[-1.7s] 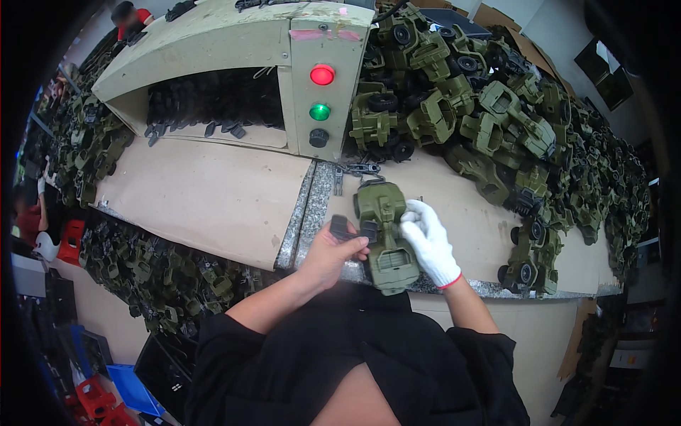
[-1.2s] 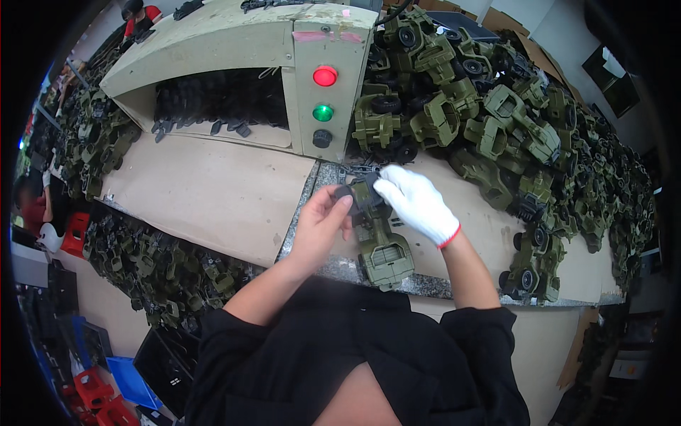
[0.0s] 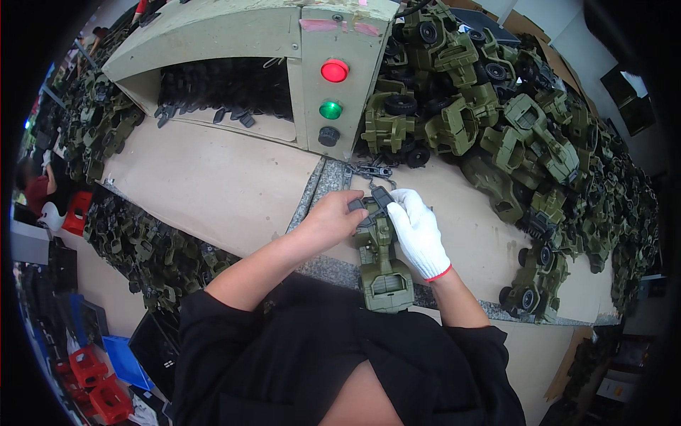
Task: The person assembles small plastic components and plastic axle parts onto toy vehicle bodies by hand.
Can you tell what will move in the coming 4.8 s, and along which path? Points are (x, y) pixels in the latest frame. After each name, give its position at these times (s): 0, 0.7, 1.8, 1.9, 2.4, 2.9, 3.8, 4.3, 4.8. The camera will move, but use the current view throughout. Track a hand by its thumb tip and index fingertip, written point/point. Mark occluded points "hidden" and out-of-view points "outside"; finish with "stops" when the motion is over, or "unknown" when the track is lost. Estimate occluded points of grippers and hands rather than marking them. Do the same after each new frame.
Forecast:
olive green toy vehicle body: (382, 258) (382, 258) (362, 235) (364, 231) (370, 241) (371, 243) (367, 240) (350, 243) (269, 313)
dark grey twin-pad plastic part: (371, 206) (378, 206) (395, 220) (395, 220) (395, 220) (395, 220) hidden hidden hidden
grey forked plastic axle part: hidden hidden (420, 222) (421, 222) (426, 213) (396, 233) hidden hidden hidden
left hand: (369, 215)/(365, 197) (369, 213)/(363, 206) (355, 238)/(387, 187) (341, 243)/(364, 189) (349, 263)/(362, 222) (353, 265)/(366, 223) (362, 269)/(355, 226) (343, 272)/(337, 250) (262, 327)/(261, 326)
right hand: (395, 205)/(395, 200) (398, 214)/(396, 207) (428, 230)/(441, 210) (418, 245)/(428, 223) (453, 210)/(446, 214) (422, 227)/(420, 235) (378, 212)/(375, 183) (402, 162)/(404, 140) (456, 218)/(460, 198)

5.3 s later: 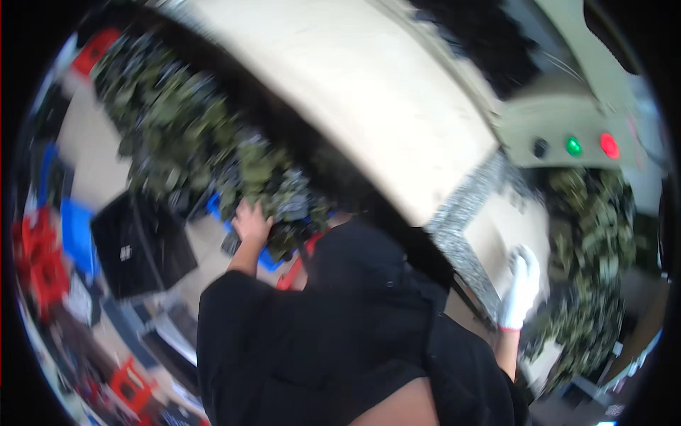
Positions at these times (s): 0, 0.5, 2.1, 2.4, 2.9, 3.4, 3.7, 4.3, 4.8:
olive green toy vehicle body: (547, 328) (547, 328) (505, 249) (497, 262) (497, 266) (506, 274) stops
dark grey twin-pad plastic part: hidden hidden hidden hidden (585, 191) (611, 261) (576, 257) (560, 253) (561, 252)
left hand: (271, 222)/(258, 203) (176, 165)/(173, 151) (477, 48)/(476, 39) (475, 28)/(469, 19) (498, 147)/(492, 130) (544, 222)/(543, 203) (520, 232)/(522, 216) (505, 237)/(503, 215) (505, 237)/(505, 216)
right hand: (521, 261)/(522, 250) (566, 347)/(562, 345) (521, 246)/(538, 235) (505, 250)/(527, 232) (502, 249)/(519, 230) (556, 228)/(550, 217) (537, 221)/(528, 219) (523, 240)/(515, 234) (521, 243)/(519, 238)

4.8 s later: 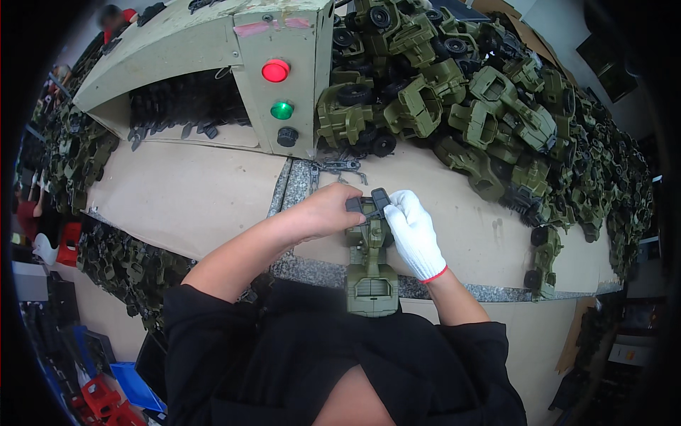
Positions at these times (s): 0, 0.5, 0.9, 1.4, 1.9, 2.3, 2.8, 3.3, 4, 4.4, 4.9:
olive green toy vehicle body: (371, 259) (371, 259) (361, 257) (328, 262) (332, 258) (326, 261) (356, 245) (351, 241) (326, 243) (350, 241) (208, 275)
dark grey twin-pad plastic part: (368, 203) (380, 206) (376, 208) (367, 271) (367, 271) (367, 271) (367, 271) (367, 271) hidden hidden (176, 250)
grey forked plastic axle part: (315, 176) (315, 176) (315, 176) (331, 196) (358, 207) (364, 190) (402, 239) (396, 228) hidden hidden (193, 262)
grey forked plastic axle part: (340, 166) (340, 166) (340, 166) (352, 172) (405, 194) stops
grey forked plastic axle part: (345, 164) (345, 164) (345, 164) (356, 169) (404, 191) stops
left hand: (365, 220)/(364, 198) (381, 239)/(355, 187) (379, 241)/(358, 183) (333, 271)/(355, 232) (339, 265)/(367, 247) (327, 275)/(335, 240) (372, 258)/(379, 237) (345, 266)/(345, 220) (347, 270)/(344, 236) (359, 277)/(358, 249) (232, 304)/(207, 304)
right hand: (394, 209)/(394, 205) (396, 215)/(398, 216) (401, 198)/(408, 212) (354, 201)/(342, 180) (387, 209)/(398, 206) (370, 202)/(385, 197) (424, 230)/(428, 244) (419, 215)/(427, 232) (344, 237)/(332, 196) (371, 229)/(359, 190) (481, 178)/(479, 141)

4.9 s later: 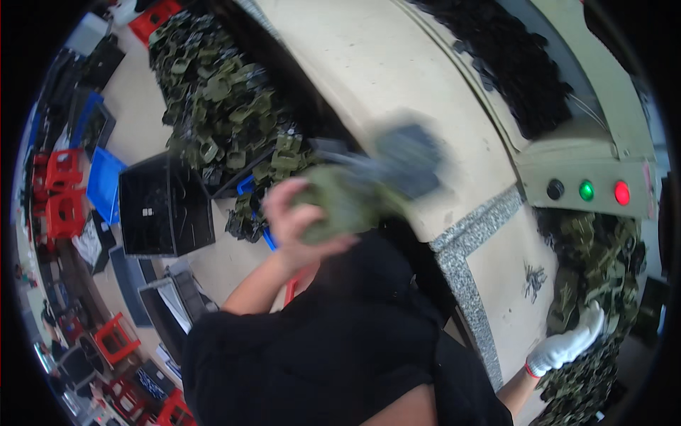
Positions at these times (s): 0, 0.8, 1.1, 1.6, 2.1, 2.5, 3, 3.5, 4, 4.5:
olive green toy vehicle body: hidden (527, 375) (525, 382) (519, 302) (509, 297) (509, 297) (509, 297) (509, 297) (509, 297) (502, 300)
dark grey twin-pad plastic part: hidden hidden hidden hidden (510, 181) (516, 236) (508, 247) (515, 248) (514, 252) (522, 259)
left hand: (345, 237)/(322, 218) (213, 125)/(201, 115) (414, 52)/(424, 45) (502, 70)/(496, 67) (495, 174)/(495, 156) (507, 238)/(508, 224) (502, 247)/(501, 235) (508, 250)/(510, 235) (506, 248)/(501, 238) (498, 280)/(521, 242)
right hand: (590, 329)/(598, 305) (527, 375)/(526, 377) (532, 381)/(530, 378) (503, 309)/(516, 292) (519, 282)/(526, 270) (531, 242)/(524, 235) (524, 253)/(515, 246) (522, 258)/(517, 249) (521, 264)/(517, 253) (520, 268)/(527, 256)

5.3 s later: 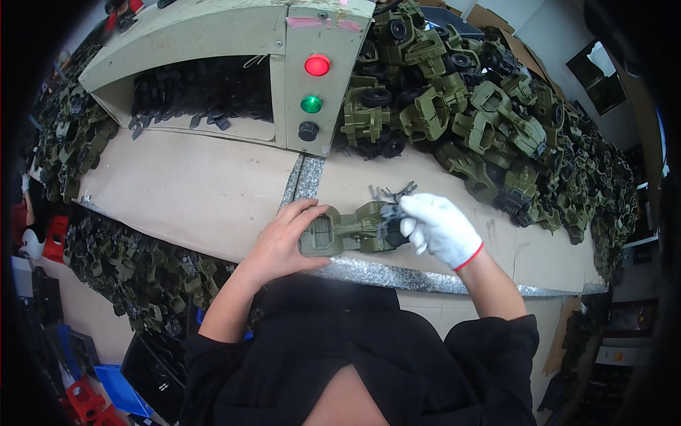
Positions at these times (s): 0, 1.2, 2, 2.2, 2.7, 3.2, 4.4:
olive green toy vehicle body: (353, 230) (354, 233) (220, 324) (226, 303) hidden hidden hidden
olive green toy vehicle body: (508, 117) (508, 117) (508, 117) (508, 117) (508, 117) (508, 117) (510, 213)
left hand: (324, 262)/(326, 208) (349, 265)/(342, 240) (212, 331)/(213, 340) (226, 312)/(217, 324) (133, 260)/(127, 257) (245, 80)/(239, 69) (278, 179)/(275, 165)
right hand: (409, 202)/(405, 213) (361, 224)/(345, 187) (418, 198)/(417, 182) (430, 207)/(429, 192) (424, 214)/(421, 204) (461, 235)/(459, 226) (512, 201)/(516, 182)

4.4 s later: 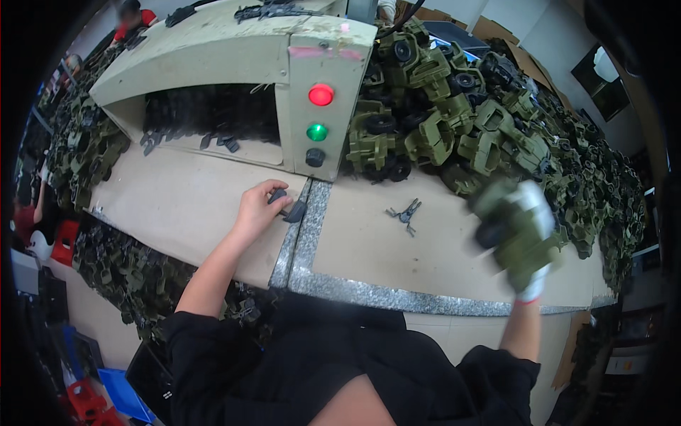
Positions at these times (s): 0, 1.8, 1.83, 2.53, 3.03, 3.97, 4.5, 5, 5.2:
olive green toy vehicle body: (513, 234) (363, 270) (363, 270) (363, 270) (363, 270) (359, 242) (358, 241) (354, 245) (356, 246)
dark grey twin-pad plastic part: (287, 206) (352, 214) (351, 215) (356, 219) (361, 223) (400, 237) (400, 237) hidden hidden
grey forked plastic axle part: (405, 216) (405, 216) (405, 216) (405, 216) (405, 216) (404, 215) (378, 233) hidden hidden
left hand: (286, 202)/(282, 188) (344, 220)/(339, 206) (346, 223)/(339, 208) (353, 237)/(349, 213) (355, 235)/(353, 215) (331, 266)/(334, 217) (340, 263)/(337, 215) (362, 267)/(352, 244) (359, 266)/(350, 243)
right hand: (516, 222)/(519, 202) (378, 221)/(380, 207) (377, 219)/(378, 207) (377, 222)/(377, 212) (381, 230)/(379, 224) (418, 214)/(413, 211) (380, 197)/(389, 169) (362, 211)/(354, 191) (361, 208)/(355, 189)

